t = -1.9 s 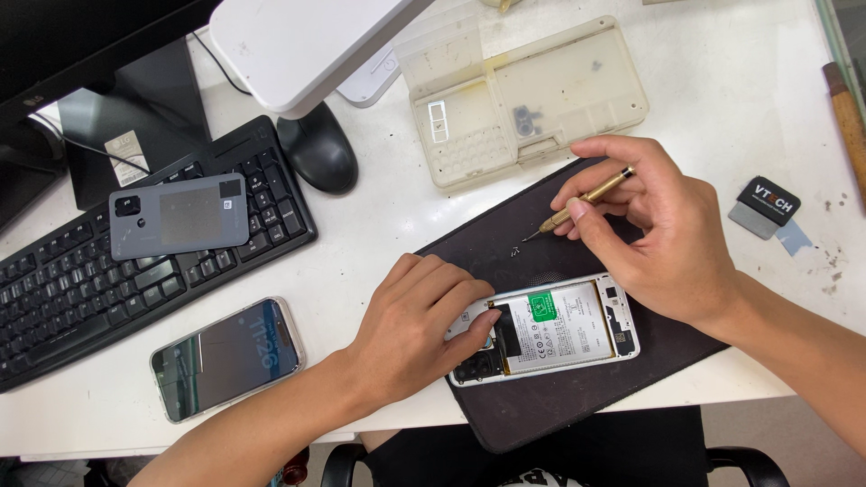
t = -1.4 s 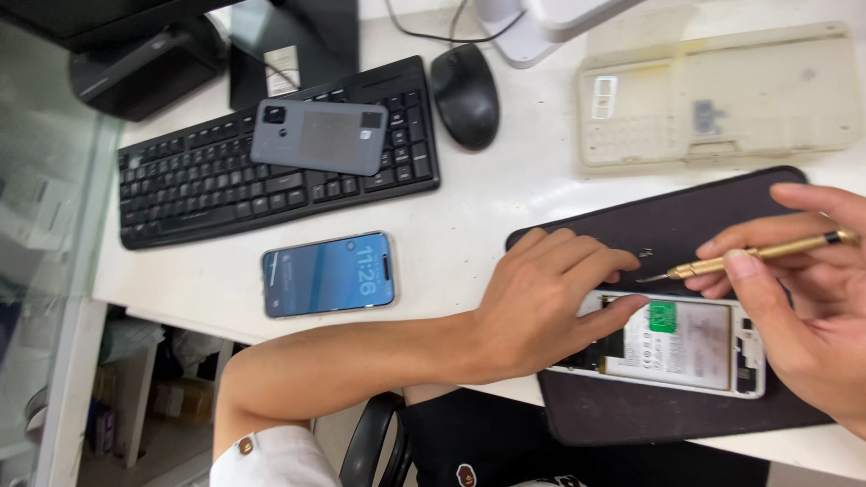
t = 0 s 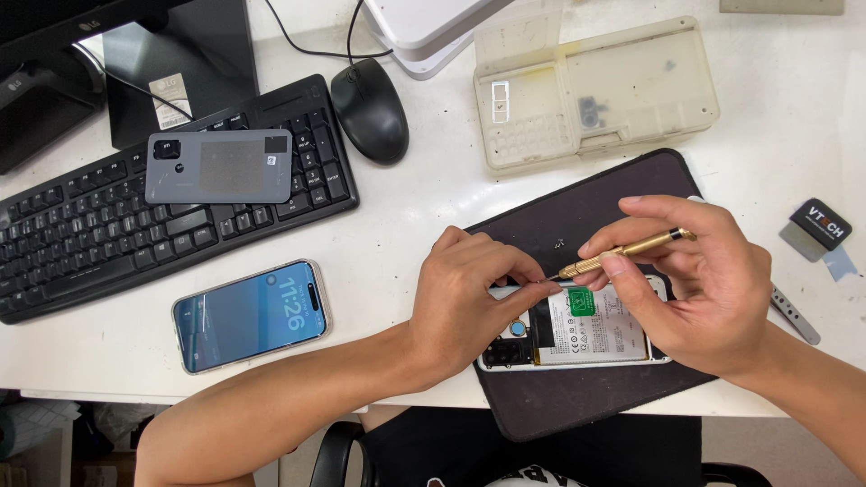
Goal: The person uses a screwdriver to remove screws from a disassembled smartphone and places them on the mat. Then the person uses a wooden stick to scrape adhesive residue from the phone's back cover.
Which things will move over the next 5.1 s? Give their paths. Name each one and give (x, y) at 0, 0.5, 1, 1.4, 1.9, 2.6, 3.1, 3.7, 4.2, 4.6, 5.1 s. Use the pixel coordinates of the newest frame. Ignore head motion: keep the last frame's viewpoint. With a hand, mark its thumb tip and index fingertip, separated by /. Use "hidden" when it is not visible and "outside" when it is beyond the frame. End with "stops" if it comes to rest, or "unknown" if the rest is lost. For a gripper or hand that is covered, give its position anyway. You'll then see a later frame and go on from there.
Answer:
gold precision screwdriver: (617, 253) (624, 267) (704, 277) (700, 272) hidden hidden hidden hidden (713, 196) (561, 68) (647, 139)
left hand: (553, 295)/(534, 285) (554, 310)/(546, 251) (567, 379)/(596, 288) (573, 379)/(599, 288) (570, 379)/(595, 289) (568, 378)/(585, 294) (565, 381)/(582, 295) (570, 380)/(590, 287) (569, 377)/(583, 285) (569, 378)/(578, 286) (545, 293)/(530, 249)
right hand: (617, 258)/(632, 202) (626, 274)/(662, 216) (696, 288)/(723, 245) (690, 282)/(723, 241) (702, 313)/(675, 280) (666, 299)/(654, 262) (663, 299)/(662, 269) (678, 301)/(669, 258) (687, 214)/(716, 131) (552, 64)/(563, 21) (632, 144)/(647, 84)

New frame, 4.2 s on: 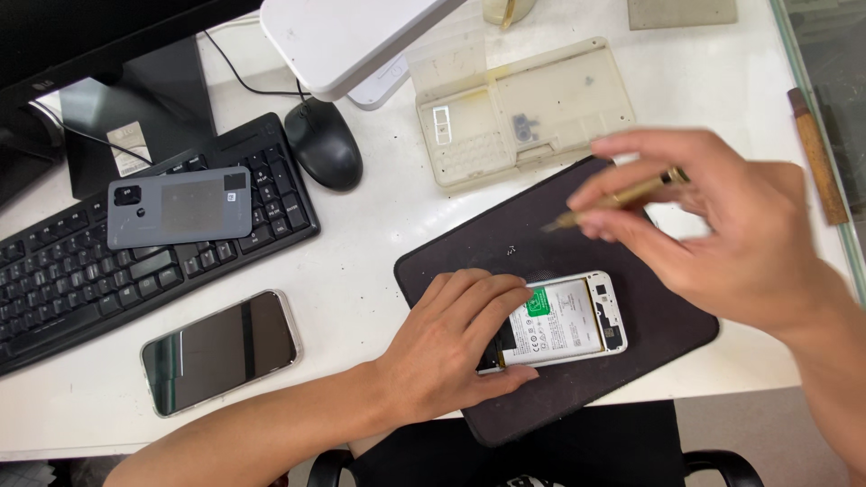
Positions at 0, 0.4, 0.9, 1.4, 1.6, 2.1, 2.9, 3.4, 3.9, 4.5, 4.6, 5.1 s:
gold precision screwdriver: (616, 200) (481, 95) (560, 153) (541, 225) (541, 225) (538, 230) (676, 302) (670, 302) (653, 302) (634, 302) (630, 302) (610, 300)
left hand: (525, 377)/(526, 289) (524, 378)/(523, 291) (491, 299)/(473, 260) (481, 278)/(469, 268) (479, 278)/(469, 270) (475, 277)/(468, 270) (523, 364)/(530, 299) (530, 366)/(542, 308) stops
right hand: (598, 217)/(607, 144) (474, 92)/(476, 55) (548, 159)/(552, 106) (543, 227)/(538, 178) (542, 227)/(537, 178) (538, 238)/(531, 188) (671, 305)/(704, 264) (658, 315)/(676, 270) (689, 347)/(650, 317) (660, 330)/(621, 272) (644, 323)/(625, 269) (652, 331)/(625, 289)

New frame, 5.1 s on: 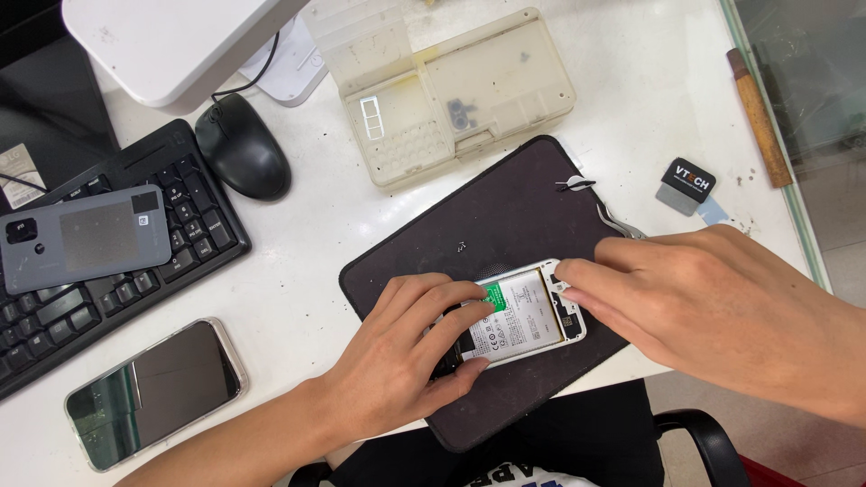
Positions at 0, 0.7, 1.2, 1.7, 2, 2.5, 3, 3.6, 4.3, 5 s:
gold precision screwdriver: (562, 287) (561, 221) (519, 203) (506, 206) (520, 202) (644, 262) (636, 257) (625, 306) (578, 306) hidden
left hand: (481, 367)/(488, 310) (462, 313)/(450, 261) (475, 329)/(447, 242) (474, 328)/(449, 251) (455, 292)/(443, 253) (482, 370)/(487, 304) (486, 369)/(489, 308) (471, 364)/(475, 301) (460, 384)/(464, 314) (451, 401)/(466, 287)
right hand: (604, 315)/(576, 274) (540, 245)/(540, 145) (505, 212)/(502, 143) (497, 217)/(486, 156) (508, 200)/(506, 134) (636, 245)/(666, 182) (626, 246)/(654, 190) (612, 299)/(625, 269) (545, 310)/(504, 285) (617, 337)/(566, 300)

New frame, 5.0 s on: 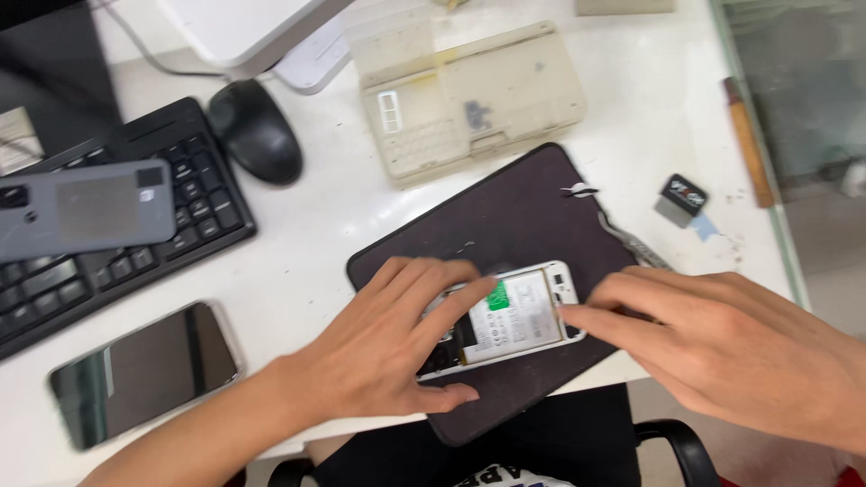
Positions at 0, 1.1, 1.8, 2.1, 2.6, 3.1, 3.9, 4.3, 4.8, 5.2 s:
gold precision screwdriver: hidden (565, 232) (515, 228) (522, 227) (522, 226) (642, 269) (650, 301) (649, 309) (595, 351) hidden
left hand: (464, 398)/(487, 283) (454, 372)/(446, 283) (457, 350)/(451, 297) (455, 347)/(452, 297) (454, 353)/(453, 294) (456, 352)/(454, 293) (459, 349)/(458, 291) (459, 352)/(458, 292) (459, 353)/(458, 294) (477, 382)/(484, 291)
right hand: (629, 342)/(581, 303) (554, 249)/(571, 178) (510, 238)/(504, 182) (517, 233)/(512, 177) (514, 235)/(508, 179) (640, 270)/(658, 197) (646, 304)/(656, 248) (650, 313)/(667, 259) (635, 411)/(613, 366) (630, 409)/(591, 370)

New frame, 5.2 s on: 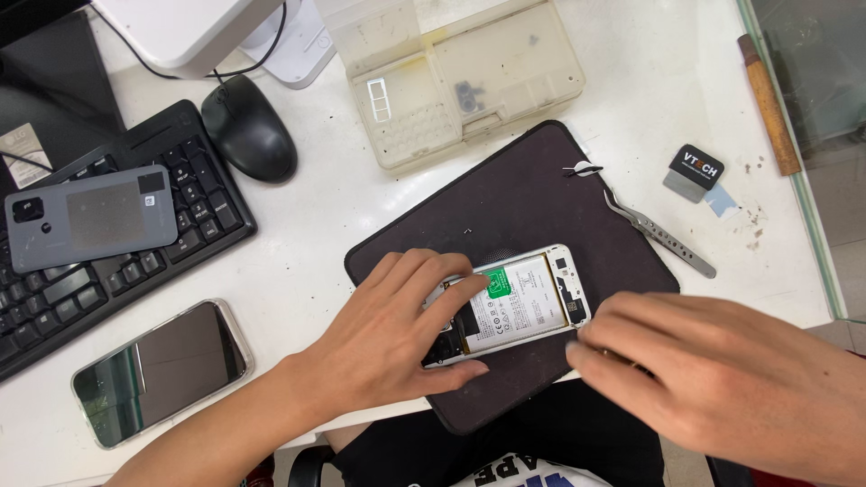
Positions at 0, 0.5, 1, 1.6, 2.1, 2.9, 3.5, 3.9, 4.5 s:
gold precision screwdriver: hidden hidden hidden hidden (556, 229) (542, 191) (646, 271) stops
left hand: (473, 371)/(477, 280) (475, 373)/(481, 284) (476, 372)/(480, 286) (473, 371)/(479, 283) (475, 369)/(476, 278) (478, 367)/(460, 266) (478, 364)/(471, 268) stops
right hand: (631, 395)/(591, 357) (631, 363)/(575, 328) (624, 366)/(577, 327) (632, 366)/(592, 329) (551, 244)/(550, 165) (536, 191)/(533, 117) (650, 270)/(660, 201) stops

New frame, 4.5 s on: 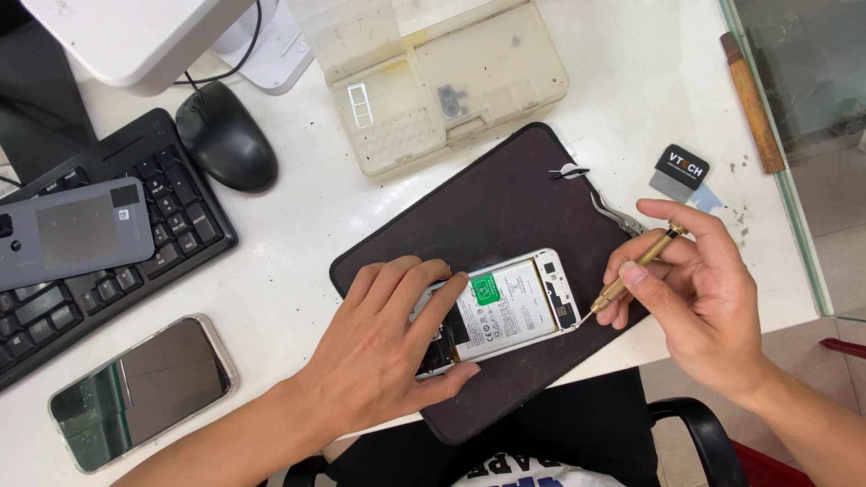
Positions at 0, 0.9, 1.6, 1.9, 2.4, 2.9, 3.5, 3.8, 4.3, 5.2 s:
gold precision screwdriver: (629, 275) (634, 283) hidden hidden hidden hidden (494, 246) (489, 248) (606, 253) (604, 244)
left hand: (470, 374)/(457, 280) (470, 376)/(457, 280) (466, 378)/(456, 281) (465, 378)/(455, 282) (465, 385)/(453, 282) (460, 379)/(444, 279) (458, 359)/(425, 269) (456, 360)/(425, 273) (460, 388)/(449, 285) (463, 381)/(453, 287)
right hand: (633, 272)/(638, 206) (637, 283)/(656, 219) (627, 389)/(593, 335) (629, 370)/(585, 324) (629, 376)/(591, 328) (646, 380)/(585, 337) (491, 261)/(485, 204) (487, 259)/(480, 199) (610, 243)/(619, 171) unknown

